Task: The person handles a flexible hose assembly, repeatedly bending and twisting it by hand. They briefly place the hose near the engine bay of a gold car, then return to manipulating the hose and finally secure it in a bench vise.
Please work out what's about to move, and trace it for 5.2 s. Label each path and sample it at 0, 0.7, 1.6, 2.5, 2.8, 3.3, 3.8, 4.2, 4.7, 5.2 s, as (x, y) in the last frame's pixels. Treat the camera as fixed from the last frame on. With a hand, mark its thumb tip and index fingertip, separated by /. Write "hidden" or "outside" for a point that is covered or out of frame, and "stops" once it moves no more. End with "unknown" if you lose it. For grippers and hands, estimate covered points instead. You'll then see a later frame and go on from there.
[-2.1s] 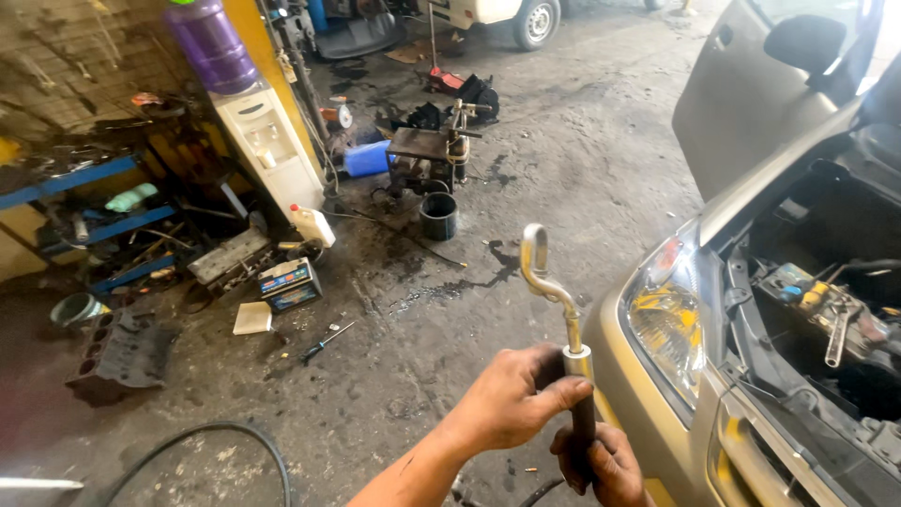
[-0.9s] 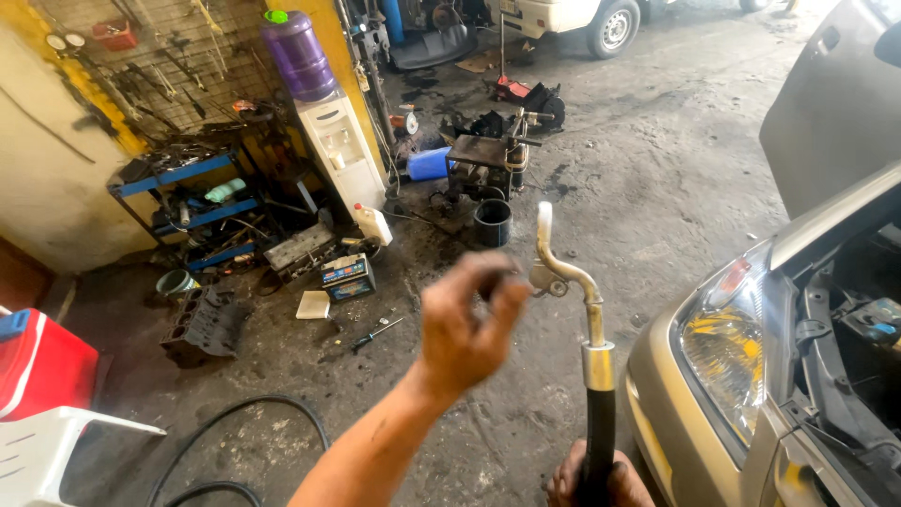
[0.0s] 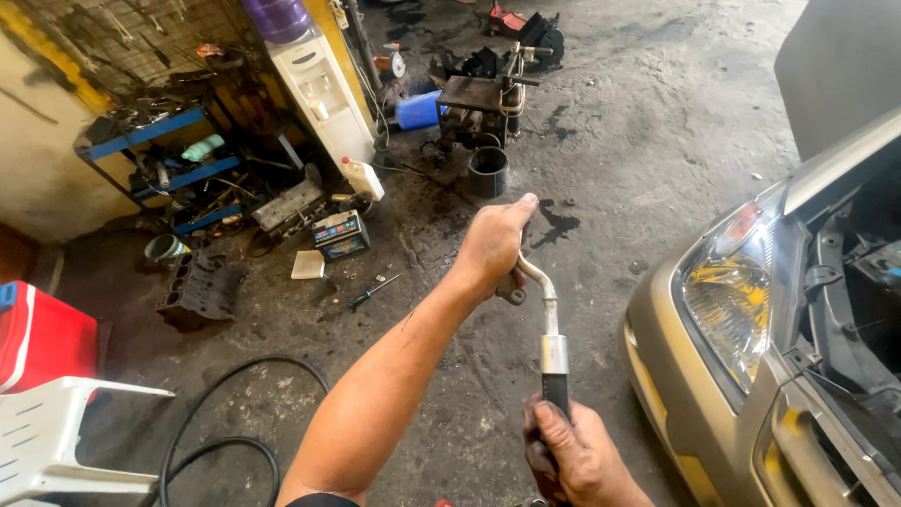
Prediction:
black rubber hose with bent metal pipe ends: (556, 401) (562, 409) (546, 362) (419, 408) (439, 441) (418, 444) (363, 444) (356, 382) (379, 285) (396, 207)
left hand: (530, 193)/(524, 236) (519, 194)/(549, 228) (457, 431)/(468, 410) (412, 332)/(425, 347) (467, 375)/(467, 391) (441, 383)/(451, 392) (392, 362)/(392, 388) (353, 317)/(390, 331) (384, 239)/(397, 254) (392, 172)/(405, 182)
right hand: (541, 409)/(531, 430) (557, 405)/(543, 426) (694, 309)/(648, 311) (534, 395)/(528, 394) (553, 337)/(553, 326) (523, 329)/(524, 327) (457, 306)/(466, 312) (443, 251)/(454, 267) (409, 193)/(408, 179) (400, 163)/(398, 144)

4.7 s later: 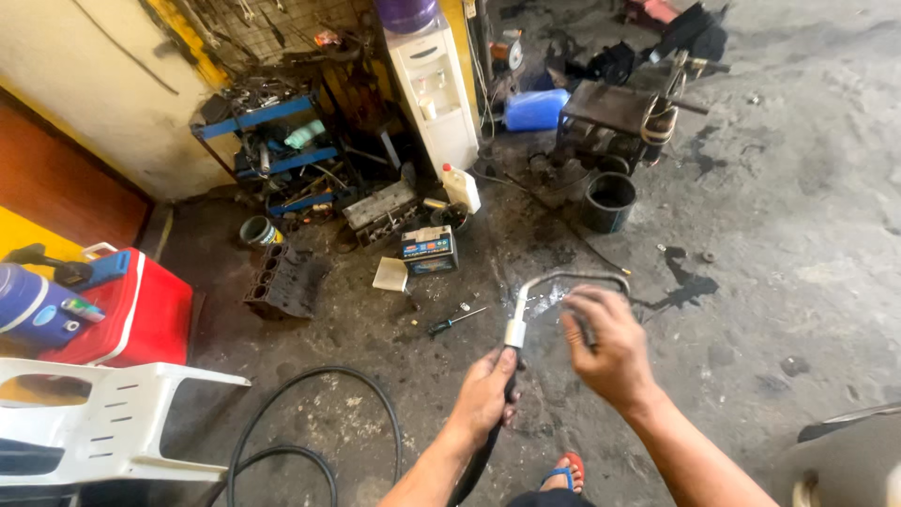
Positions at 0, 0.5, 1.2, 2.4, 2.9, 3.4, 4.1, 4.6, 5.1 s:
black rubber hose with bent metal pipe ends: (494, 415) (531, 307) (547, 160) (563, 86) (565, 110) (570, 109) (565, 110) (570, 108) (566, 124)
left hand: (509, 350)/(520, 367) (530, 246)/(544, 260) (530, 89)/(550, 99) (569, 49)/(573, 74) (553, 64)/(574, 90) (557, 59)/(580, 86) (555, 65)/(573, 92) (564, 71)/(579, 101) (555, 66)/(572, 92)
right hand: (565, 317)/(568, 296) (548, 243)/(547, 212) (549, 229)/(554, 219) outside (622, 8)/(620, 40) (625, 5)/(619, 37) (617, 8)/(623, 24) (565, 23)/(556, 37) (555, 47)/(546, 64)

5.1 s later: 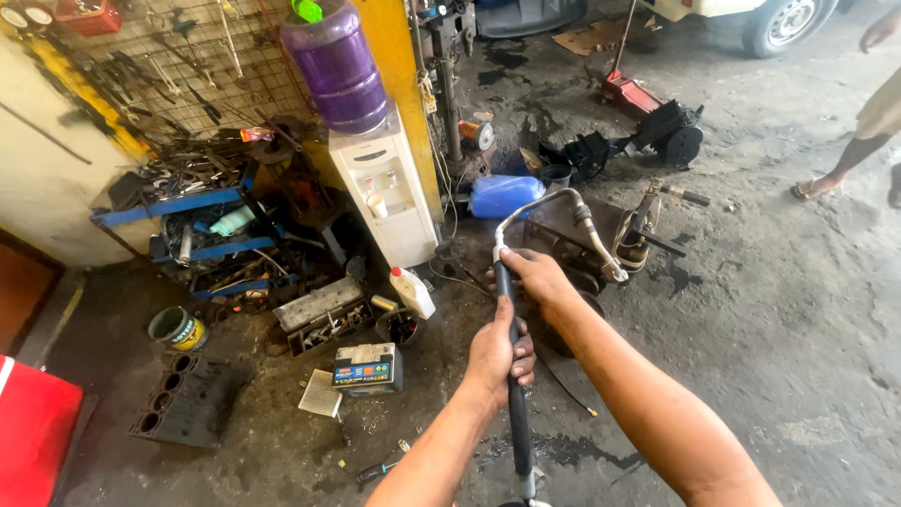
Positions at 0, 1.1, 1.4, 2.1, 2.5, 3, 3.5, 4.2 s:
black rubber hose with bent metal pipe ends: (514, 363) (516, 364) (519, 361) (471, 306) (445, 226) (437, 224) (457, 206) (451, 232)
left hand: (500, 296)/(521, 329) (502, 304)/(525, 338) (501, 304)/(525, 338) (452, 238)/(474, 265) (403, 135)/(432, 161) (395, 141)/(425, 166) (476, 214)/(476, 227) (455, 224)/(475, 243)
right hand: (505, 250)/(496, 259) (578, 224)/(588, 228) (582, 224)/(576, 231) (538, 284)/(544, 264) (484, 363)/(477, 341) (477, 325)/(461, 332) (473, 300)/(464, 301) (507, 419)/(515, 341)

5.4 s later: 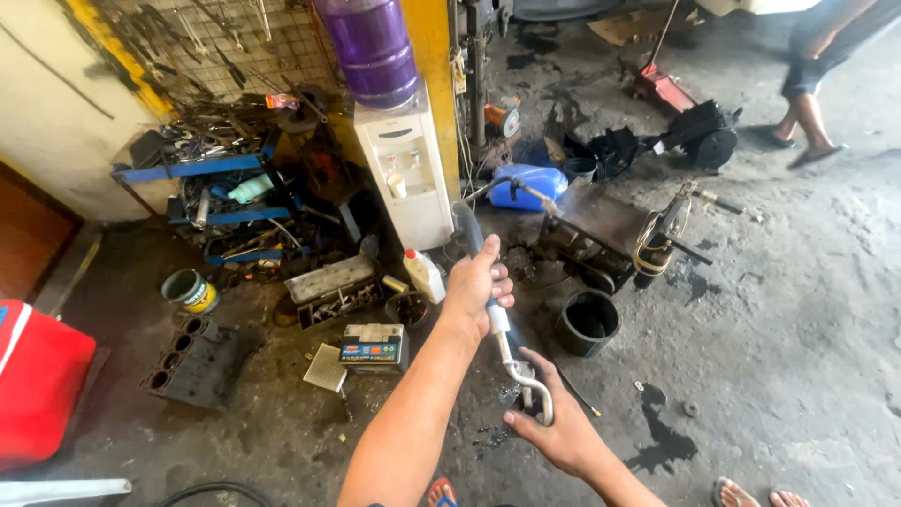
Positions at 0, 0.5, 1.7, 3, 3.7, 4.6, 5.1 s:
black rubber hose with bent metal pipe ends: (477, 246) (471, 237) (518, 228) (534, 223) (535, 235) (534, 265) (544, 267)
left hand: (493, 234)/(493, 254) (479, 219)/(485, 241) (528, 220)/(534, 243) (547, 220)/(551, 244) (548, 233)/(551, 256) (550, 263)/(544, 286) (563, 268)/(556, 288)
right hand: (509, 420)/(523, 349) (517, 439)/(543, 363) (567, 356)/(534, 377) (572, 407)/(565, 417) (543, 391)/(561, 419) (534, 401)/(538, 425) (544, 405)/(551, 420)

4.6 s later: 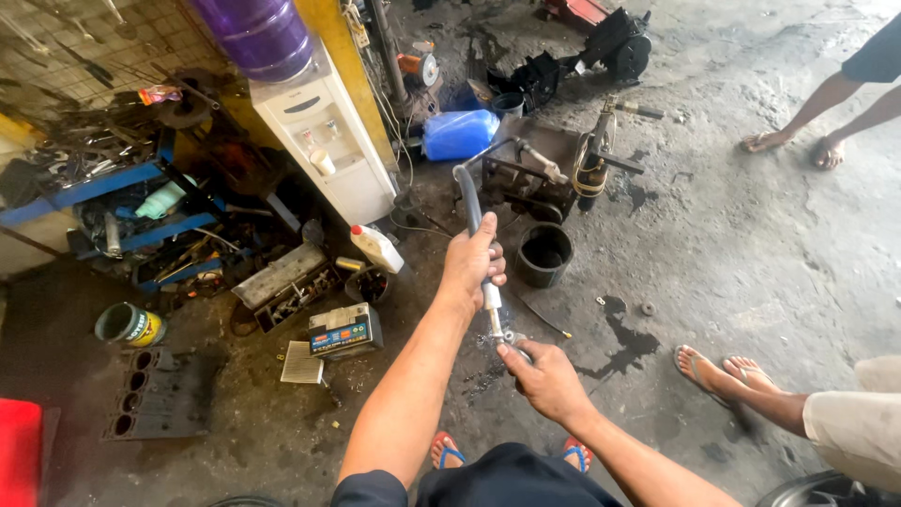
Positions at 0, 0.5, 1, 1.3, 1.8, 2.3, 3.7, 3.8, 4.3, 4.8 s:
black rubber hose with bent metal pipe ends: (474, 218) (484, 218) (478, 214) (449, 198) (435, 211) (445, 225) (359, 349) (350, 354) (267, 367) (165, 360)
left hand: (489, 212)/(488, 237) (503, 215)/(501, 235) (487, 203)/(492, 227) (458, 185)/(466, 209) (440, 188)/(448, 211) (448, 199)/(454, 220) (370, 422)/(365, 411) (357, 434)/(350, 425) (270, 450)/(272, 443) (169, 409)/(169, 416)
right hand: (502, 349)/(511, 370) (512, 351)/(522, 362) (529, 326)/(514, 350) (603, 309)/(565, 329) (592, 331)/(564, 354) (588, 325)/(565, 351) (395, 226)/(383, 212) (380, 257)/(342, 239) (283, 291)/(259, 294) (198, 300)/(178, 291)

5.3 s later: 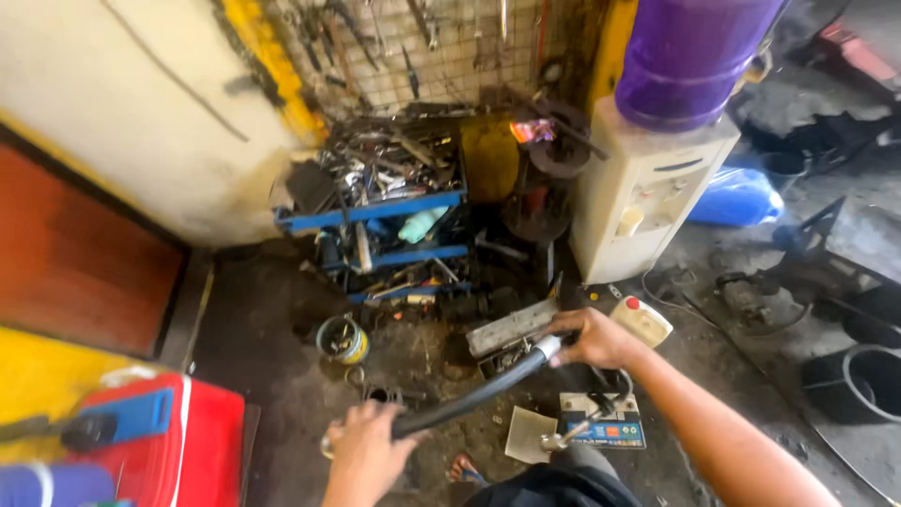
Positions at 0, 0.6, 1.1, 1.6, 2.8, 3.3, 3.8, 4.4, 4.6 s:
black rubber hose with bent metal pipe ends: (472, 399) (419, 337) (440, 292) (446, 275) (428, 247) (441, 159) (533, 35) (545, 49) (492, 99)
small purple and orange packet: (532, 131) (532, 131) (515, 120) (423, 149) (360, 147) stops
dark metal handle bar: (570, 131) (570, 131) (570, 131) (570, 131) (519, 140) (608, 209) (654, 241) (669, 285) (657, 260)
left hand: (422, 438)/(402, 405) (372, 366)/(370, 346) (401, 332)/(397, 322) (408, 282)/(407, 277) (384, 252)/(388, 240) (397, 182)/(394, 185) (526, 103)/(526, 103) (487, 106)/(489, 112) (453, 126)/(444, 129)
right hand: (553, 367)/(537, 338) (508, 226)/(515, 197) (501, 152)/(504, 138) (443, 181)/(443, 155) (531, 165)/(552, 150) (594, 233)/(619, 232) (628, 268)/(656, 270) (640, 310)/(668, 316) (627, 288)/(652, 295)

